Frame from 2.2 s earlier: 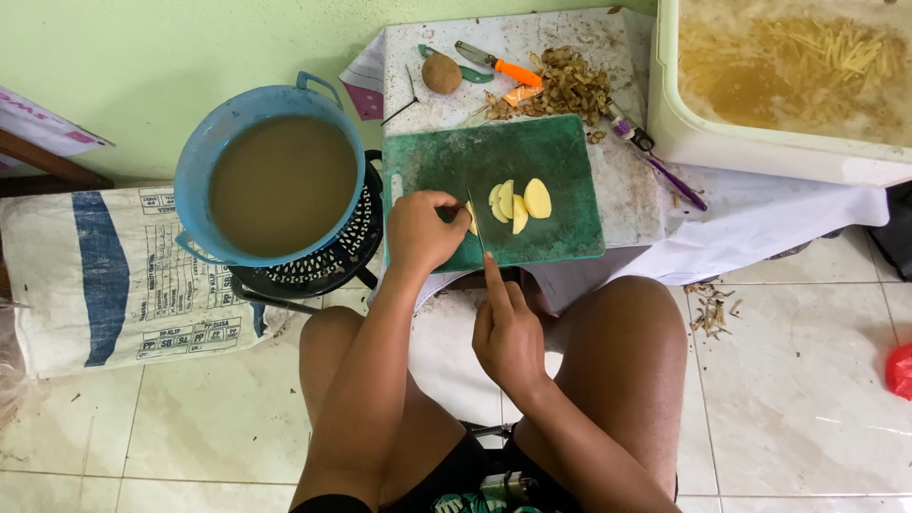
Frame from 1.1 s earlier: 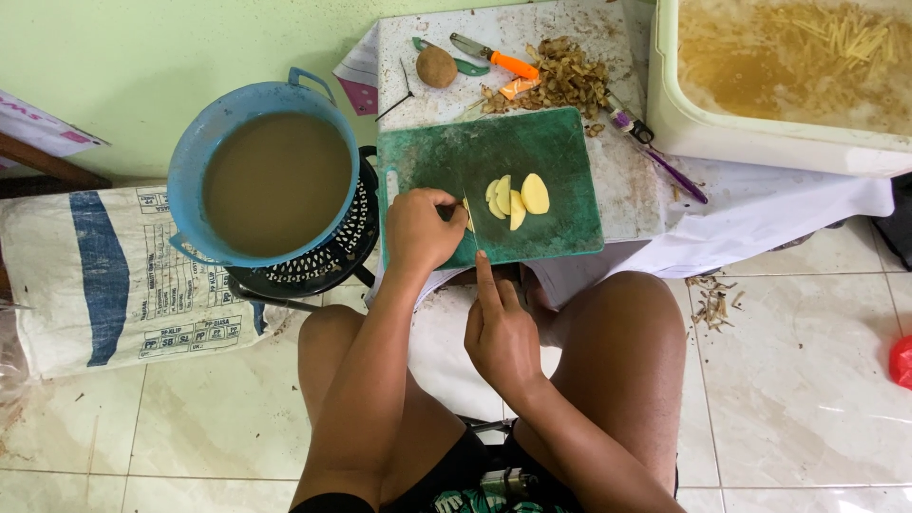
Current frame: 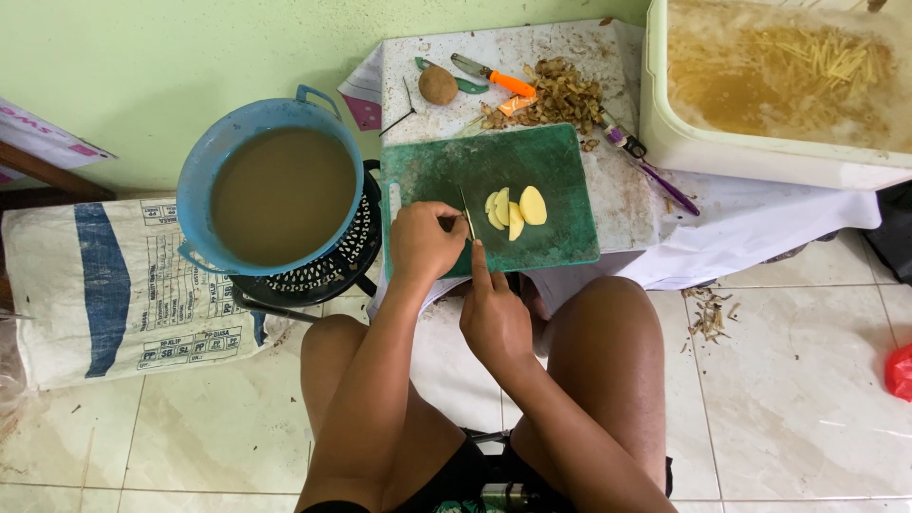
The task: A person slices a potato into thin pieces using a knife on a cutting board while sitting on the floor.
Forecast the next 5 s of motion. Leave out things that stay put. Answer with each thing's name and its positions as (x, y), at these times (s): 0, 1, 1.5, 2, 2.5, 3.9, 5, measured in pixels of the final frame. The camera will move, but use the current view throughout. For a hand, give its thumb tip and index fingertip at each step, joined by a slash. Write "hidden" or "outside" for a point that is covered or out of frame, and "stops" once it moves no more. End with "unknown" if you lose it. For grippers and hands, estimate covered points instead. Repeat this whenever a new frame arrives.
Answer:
black-handled kitchen knife: (475, 239) (503, 233) (493, 245) (492, 253) (478, 256) (475, 249) (490, 257)
left hand: (456, 224)/(458, 219) (484, 208)/(468, 185) (493, 205)/(468, 173) (450, 220)/(456, 211) (453, 222)/(454, 217) stops
right hand: (482, 291)/(479, 242) (508, 282)/(499, 244) (500, 290)/(487, 253) (497, 295)/(496, 253) (484, 304)/(479, 261) (480, 295)/(476, 253) (499, 308)/(490, 266)

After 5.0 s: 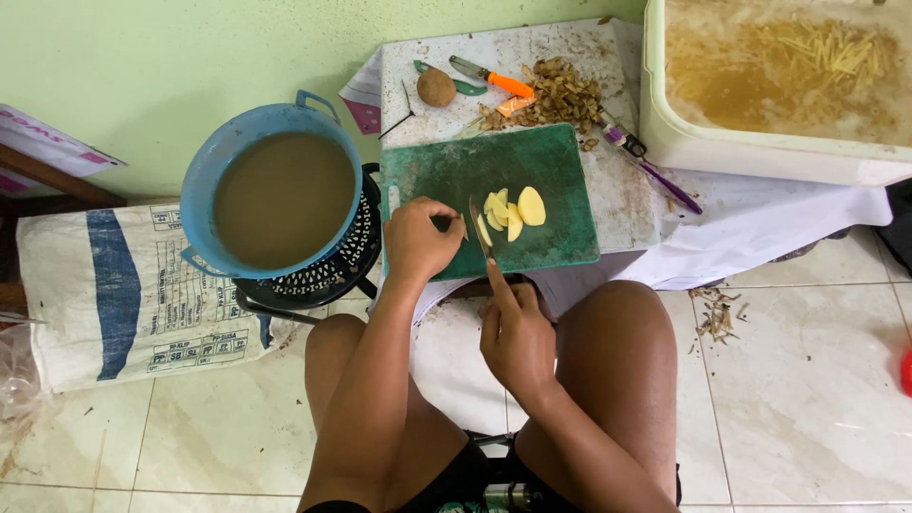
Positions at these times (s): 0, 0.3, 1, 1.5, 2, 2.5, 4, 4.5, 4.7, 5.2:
black-handled kitchen knife: (489, 256) (500, 237) (492, 244) (479, 254) (472, 254) (471, 255) (471, 253) (489, 275) (500, 258) (503, 255)
left hand: (453, 223)/(455, 219) (474, 210)/(456, 184) (484, 198)/(461, 174) (451, 220)/(453, 217) (449, 221)/(450, 217) (450, 221)/(450, 217) (449, 221)/(451, 218) (448, 222)/(453, 219) (452, 213)/(449, 199) (490, 207)/(462, 173)
right hand: (499, 307)/(489, 265) (508, 287)/(495, 247) (502, 292)/(489, 251) (480, 300)/(477, 255) (477, 300)/(472, 258) (476, 300)/(471, 257) (477, 303)/(473, 259) (503, 324)/(491, 280) (513, 307)/(500, 265) (517, 302)/(500, 263)

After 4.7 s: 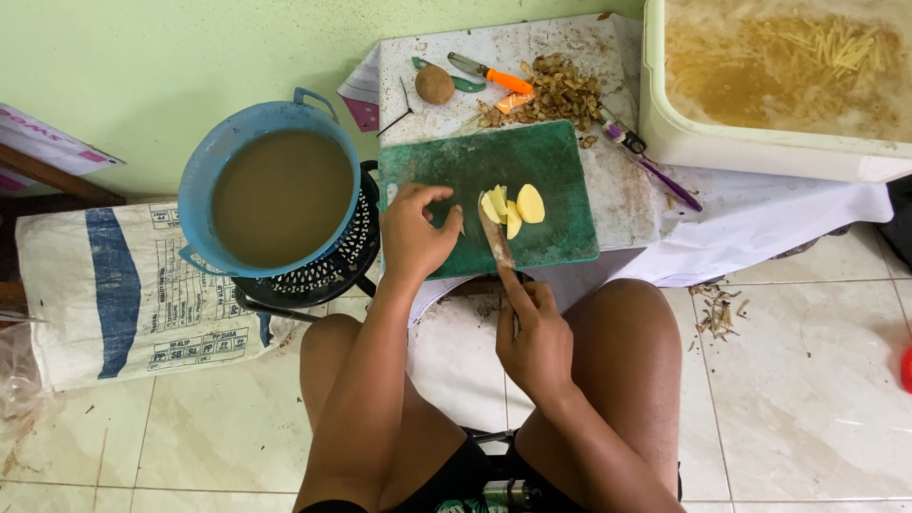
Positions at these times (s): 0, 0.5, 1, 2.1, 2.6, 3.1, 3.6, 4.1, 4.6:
black-handled kitchen knife: (502, 256) (504, 253) (517, 250) (481, 265) (481, 264) (473, 265) (475, 265) (505, 258) (526, 254)
small peeled potato wedge: (462, 225) (462, 225) (462, 225) (464, 229) (462, 229) (463, 232) (463, 229) (475, 223) (480, 207)
left hand: (453, 211)/(450, 197) (491, 206)/(463, 170) (448, 224)/(464, 216) (459, 237)/(461, 226) (454, 237)/(456, 227) (452, 238)/(458, 228) (454, 238)/(456, 229) (463, 229)/(469, 221) (470, 205)/(477, 196)
right hand: (514, 307)/(501, 264) (518, 301)/(501, 262) (527, 300)/(518, 257) (488, 306)/(484, 263) (489, 306)/(485, 262) (481, 309)/(473, 264) (483, 311)/(474, 266) (508, 307)/(507, 260) (530, 297)/(531, 251)

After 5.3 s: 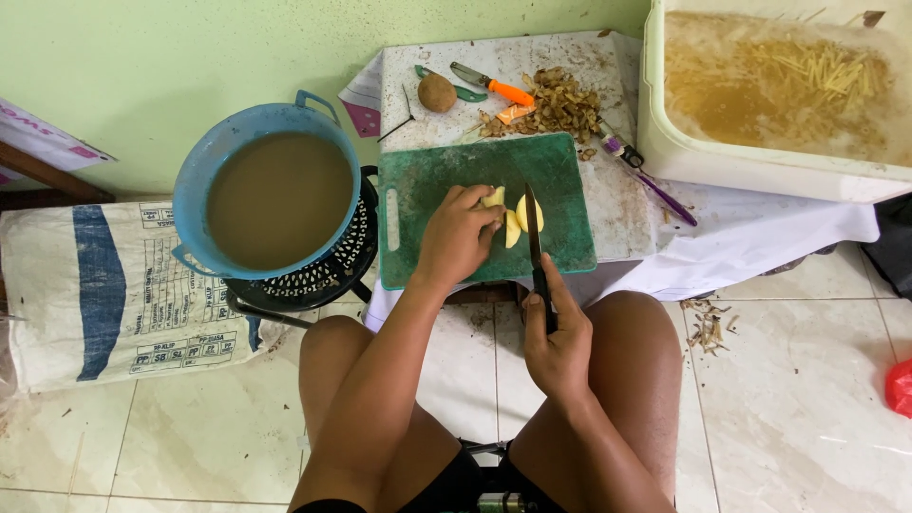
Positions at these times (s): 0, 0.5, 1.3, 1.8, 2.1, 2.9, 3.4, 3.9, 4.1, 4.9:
black-handled kitchen knife: (536, 252) (544, 255) (529, 263) (483, 268) (477, 269) (475, 261) stops
peeled potato half-round piece: (512, 229) (512, 229) (476, 236) (464, 235) stops
bunch of thin potato slices: (492, 201) (485, 175) stops
left hand: (497, 224)/(503, 213) (492, 193)/(498, 178) (458, 244)/(492, 217) (452, 239)/(460, 230) (454, 236)/(455, 230) stops
right hand: (540, 300)/(543, 256) (549, 302)/(553, 260) (539, 306)/(535, 263) (494, 310)/(485, 268) (489, 313)/(480, 268) (484, 309)/(475, 265) stops

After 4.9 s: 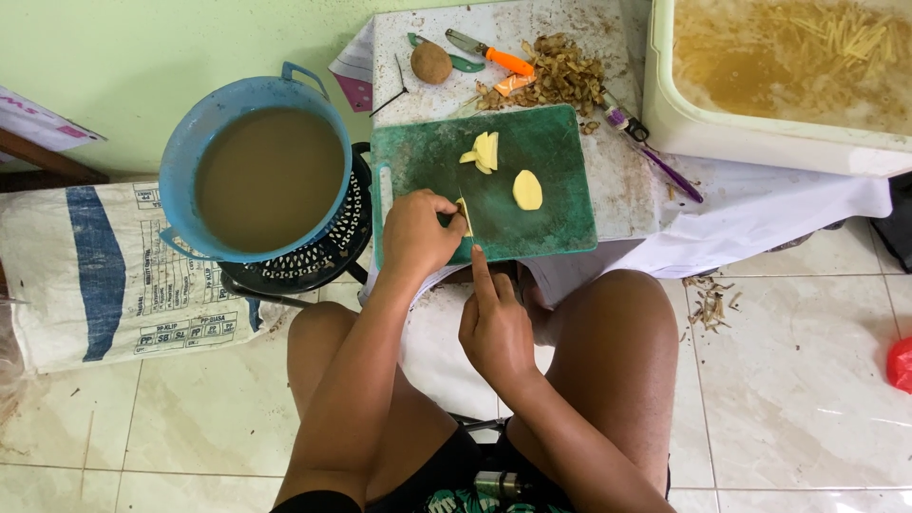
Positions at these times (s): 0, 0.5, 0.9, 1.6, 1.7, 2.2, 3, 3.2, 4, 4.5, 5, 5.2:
black-handled kitchen knife: (475, 244) (471, 233) (469, 230) (478, 256) (483, 264) (502, 256) (498, 257) (500, 251) (472, 248) (472, 246) (470, 241) (468, 237)
left hand: (458, 219)/(454, 211) (458, 218)/(455, 210) (458, 216)/(455, 209) (458, 215)/(456, 210) (457, 216)/(455, 210) (455, 216)/(457, 210) (463, 216)/(481, 198) (449, 209)/(459, 197) (450, 217)/(451, 214) stops
right hand: (481, 295)/(475, 247) (478, 284)/(472, 237) (476, 279)/(470, 233) (489, 311)/(481, 263) (494, 319)/(484, 270) (520, 308)/(511, 259) (515, 308)/(500, 263) (516, 302)/(505, 253) (480, 300)/(472, 252) (480, 299)/(473, 249) (478, 295)/(470, 246) (479, 290)/(470, 242)

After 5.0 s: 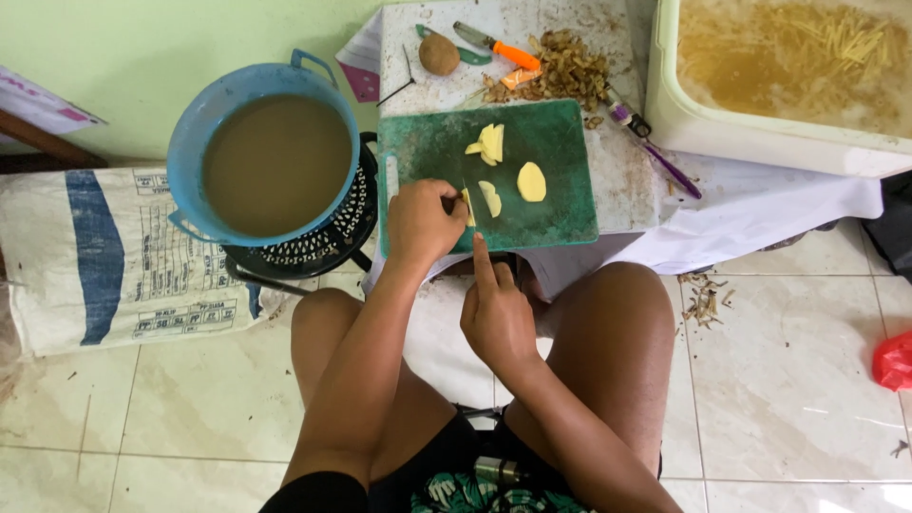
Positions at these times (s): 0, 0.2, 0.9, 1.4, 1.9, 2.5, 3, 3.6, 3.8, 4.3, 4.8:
black-handled kitchen knife: (476, 232) (474, 229) (473, 223) (473, 225) (480, 247) (508, 252) (514, 248) (517, 245) (507, 244) (480, 246) (478, 246)
left hand: (457, 210)/(457, 205) (457, 210)/(457, 205) (456, 209)/(457, 205) (458, 208)/(459, 204) (457, 209)/(460, 205) (456, 212)/(462, 206) (465, 210)/(492, 195) (460, 209)/(481, 175) (458, 206)/(468, 192) (456, 212)/(460, 209) (457, 213)/(461, 210)
right hand: (484, 286)/(477, 237) (484, 282)/(476, 233) (477, 276)/(474, 226) (478, 279)/(475, 229) (488, 302)/(482, 249) (521, 297)/(517, 253) (530, 291)/(524, 249) (531, 295)/(523, 249) (513, 295)/(513, 246) (485, 299)/(481, 248) (484, 302)/(479, 250)

